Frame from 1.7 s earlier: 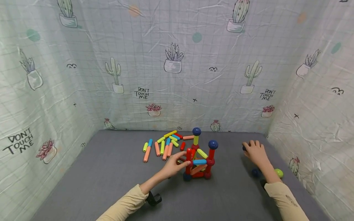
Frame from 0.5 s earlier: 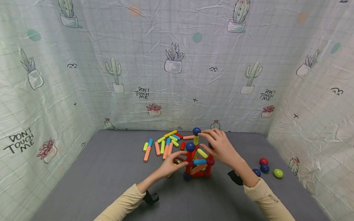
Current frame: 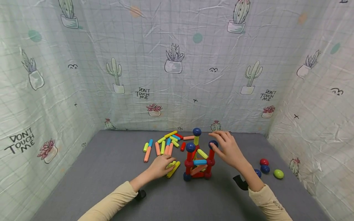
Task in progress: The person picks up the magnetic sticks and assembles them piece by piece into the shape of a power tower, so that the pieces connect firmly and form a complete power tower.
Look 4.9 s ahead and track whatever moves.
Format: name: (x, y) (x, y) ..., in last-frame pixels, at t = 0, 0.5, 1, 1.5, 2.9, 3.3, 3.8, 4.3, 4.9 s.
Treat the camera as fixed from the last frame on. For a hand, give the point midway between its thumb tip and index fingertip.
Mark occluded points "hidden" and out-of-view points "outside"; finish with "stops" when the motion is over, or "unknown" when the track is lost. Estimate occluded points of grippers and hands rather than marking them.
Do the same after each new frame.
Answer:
dark blue magnetic ball: (190, 147) (190, 147) (190, 147) (190, 147) (190, 147) (190, 147) (191, 148) (191, 135) (198, 132)
long yellow magnetic stick: (174, 169) (176, 169) (172, 149) (202, 141) (203, 155) (202, 155) (202, 155) (194, 150) (195, 143)
left hand: (175, 165) (171, 172) (167, 153) (194, 145) (199, 154) (193, 145) (177, 159) (177, 142) (181, 141)
right hand: (209, 141) (209, 143) (208, 144) (211, 144) (212, 146) (217, 146) (215, 155) (207, 163) (201, 161)

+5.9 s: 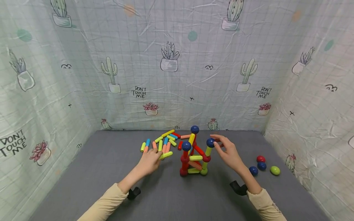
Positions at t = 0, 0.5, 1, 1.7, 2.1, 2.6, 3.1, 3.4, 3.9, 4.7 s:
dark blue magnetic ball: (195, 130) (195, 130) (195, 130) (195, 130) (195, 130) (195, 130) (195, 129) (194, 129) (207, 134) (209, 142)
long yellow magnetic stick: (191, 139) hidden hidden hidden hidden hidden (192, 139) (192, 139) (197, 140) (199, 142)
long lime green magnetic stick: (166, 155) (192, 137) (200, 151) (199, 152) (198, 152) (197, 151) (197, 151) (197, 151) (191, 148) (190, 140)
left hand: (160, 158) (186, 138) (197, 151) (197, 152) (195, 151) (196, 149) (183, 150) (182, 158) (181, 148) (174, 144)

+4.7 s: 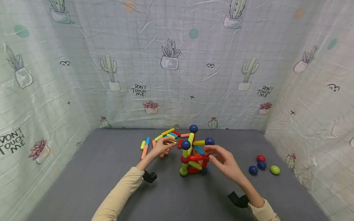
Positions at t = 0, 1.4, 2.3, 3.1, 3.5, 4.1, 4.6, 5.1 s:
long orange magnetic stick: (144, 152) (140, 152) (149, 147) (200, 146) (200, 151) stops
left hand: (174, 143) (141, 154) (144, 147) (195, 146) (197, 149) (194, 149) (195, 144) (185, 159)
right hand: (205, 153) (211, 142) (210, 143) (210, 141) (210, 141) (210, 141) (209, 142) (207, 150)

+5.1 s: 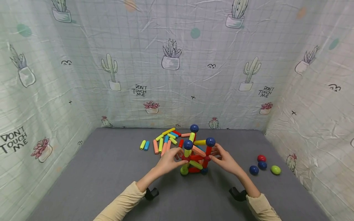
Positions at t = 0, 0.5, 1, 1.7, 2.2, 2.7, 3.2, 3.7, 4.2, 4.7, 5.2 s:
dark blue magnetic ball: (210, 142) (209, 143) (209, 143) (209, 143) (209, 143) (209, 143) (209, 143) (209, 143) (205, 146) (189, 145) (185, 141)
long yellow magnetic stick: (200, 142) (200, 143) (200, 143) (200, 143) (200, 143) (200, 143) hidden hidden hidden (200, 149) (196, 149)
long lime green magnetic stick: (191, 138) (193, 137) (193, 137) (193, 137) (193, 137) (193, 137) (193, 137) (193, 137) (196, 136) (199, 141) (199, 143)
long orange magnetic stick: (199, 151) (196, 150) (196, 151) (196, 151) (196, 151) (196, 151) (196, 151) (196, 151) (192, 150) hidden hidden
short lime green magnetic stick: (143, 145) (143, 145) (143, 145) (142, 146) (164, 128) (196, 137) (200, 142) (198, 142) (194, 141) (189, 136) (190, 133)
left hand: (185, 160) (183, 155) (154, 145) (141, 146) (164, 130) (196, 140) (199, 143) (173, 145) (174, 146) (179, 139) (181, 137)
right hand: (207, 151) (208, 154) (214, 144) (209, 143) (209, 142) (209, 143) (210, 143) (207, 152) (204, 157) (193, 162) (188, 162)

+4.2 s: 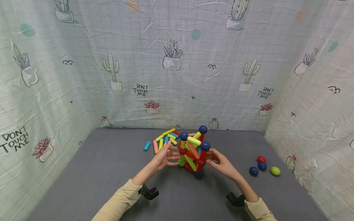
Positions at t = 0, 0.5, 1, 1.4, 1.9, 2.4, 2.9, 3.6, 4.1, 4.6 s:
dark blue magnetic ball: (205, 146) (190, 145) (185, 141) (185, 140) (185, 140) (185, 140) (185, 140) (185, 140) (185, 141) (183, 137)
long yellow magnetic stick: hidden (200, 149) (196, 149) (196, 149) (196, 149) (196, 149) (196, 149) (196, 149) (195, 150) (191, 151)
long lime green magnetic stick: (196, 136) (200, 141) (201, 142) (204, 147) stops
short lime green magnetic stick: (194, 141) (189, 136) (191, 134) (192, 132) (192, 132) (192, 132) (192, 132) (192, 132) (190, 134) (194, 134)
short blue magnetic stick: (147, 146) (147, 146) (147, 146) (148, 145) (149, 143) (166, 129) (196, 137) (198, 140) (196, 141) (193, 143)
left hand: (174, 146) (180, 139) (181, 137) (159, 139) (147, 145) (167, 132) (196, 139) (195, 140) (181, 156) (180, 150)
right hand: (204, 157) (193, 162) (188, 162) (210, 147) (211, 139) (209, 141) (209, 141) (209, 142) (204, 152) (201, 160)

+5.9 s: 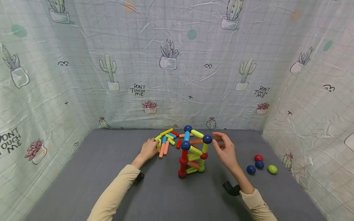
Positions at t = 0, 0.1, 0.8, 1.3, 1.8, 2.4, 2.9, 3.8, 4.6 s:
short lime green magnetic stick: (171, 142) (171, 142) (172, 144) (172, 146) (176, 131) (197, 139) (198, 143) (195, 143) (195, 146)
left hand: (158, 146) (157, 146) (173, 144) (170, 145) (176, 133) (198, 141) (198, 145) (161, 135) (157, 141)
right hand: (212, 137) (211, 138) (209, 138) (210, 139) (209, 139) (207, 140) (207, 140) (204, 143) (206, 149)

